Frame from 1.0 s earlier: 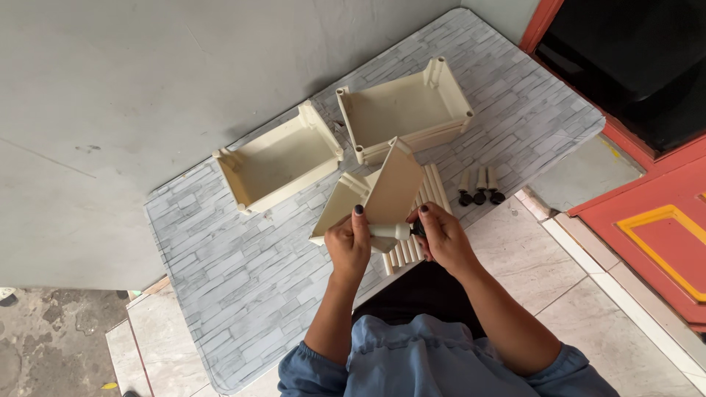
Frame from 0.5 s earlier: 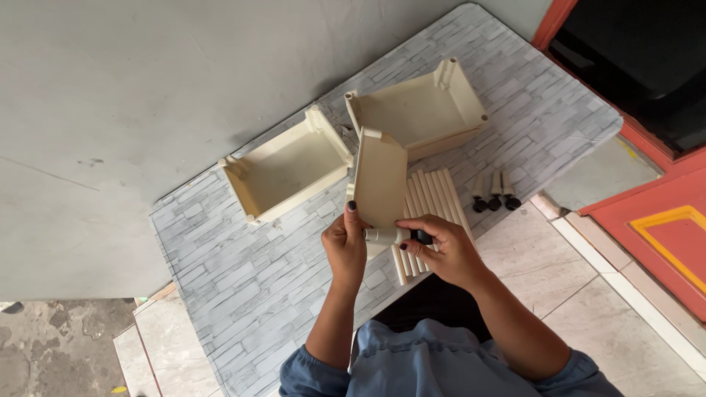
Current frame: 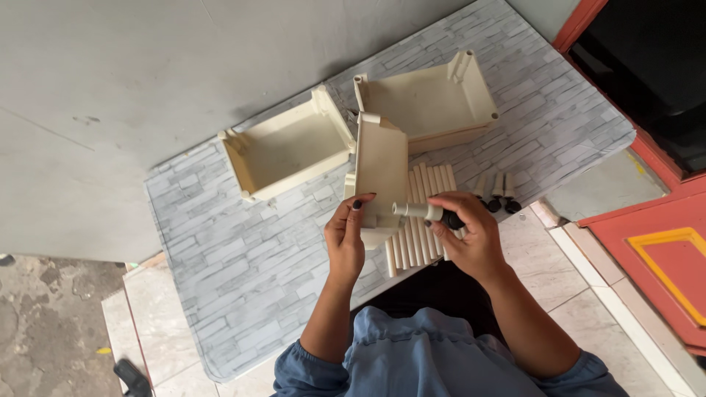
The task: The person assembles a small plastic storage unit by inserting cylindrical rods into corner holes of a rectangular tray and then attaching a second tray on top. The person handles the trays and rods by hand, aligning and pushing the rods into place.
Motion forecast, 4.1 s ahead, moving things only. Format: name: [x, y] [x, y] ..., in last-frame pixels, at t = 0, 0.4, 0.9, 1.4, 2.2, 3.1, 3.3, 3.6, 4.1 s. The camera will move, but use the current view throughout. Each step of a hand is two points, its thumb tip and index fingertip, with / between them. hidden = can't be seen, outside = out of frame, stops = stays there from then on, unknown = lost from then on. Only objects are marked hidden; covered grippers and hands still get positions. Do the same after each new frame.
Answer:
cream plastic tray: [379, 179] [391, 188] [388, 190] [386, 190] [370, 189] [376, 192] stops
black caster wheel with cream stem: [428, 213] [433, 237] [429, 233] [423, 230] [402, 227] [408, 232] [413, 230] stops
left hand: [355, 205]/[370, 199] [372, 221]/[382, 205] [361, 221]/[382, 217] [358, 220]/[378, 213] [341, 226]/[362, 215] [348, 228]/[370, 217] [356, 229]/[376, 216] [360, 232]/[377, 215] [362, 230]/[381, 216]
right hand: [429, 221]/[432, 201] [432, 245]/[431, 227] [427, 242]/[426, 220] [421, 241]/[423, 222] [425, 213]/[417, 240] [411, 245]/[412, 227] [408, 242]/[415, 224] [412, 241]/[418, 222] [425, 236]/[413, 210]

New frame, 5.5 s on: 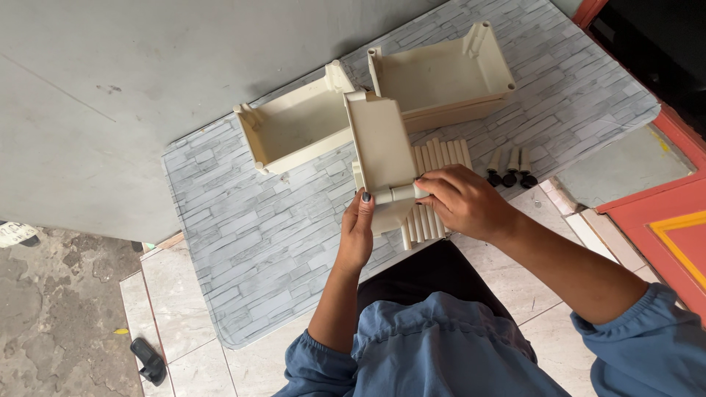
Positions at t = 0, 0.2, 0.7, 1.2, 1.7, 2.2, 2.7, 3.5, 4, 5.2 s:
right hand: [420, 202]/[420, 186] [423, 202]/[420, 182] [426, 196]/[415, 175] [423, 187]/[416, 174] [418, 191]/[418, 180] [415, 195]/[413, 176] [419, 194]/[420, 180] [423, 188]/[414, 171] [418, 189]/[410, 169] [415, 192]/[416, 176]

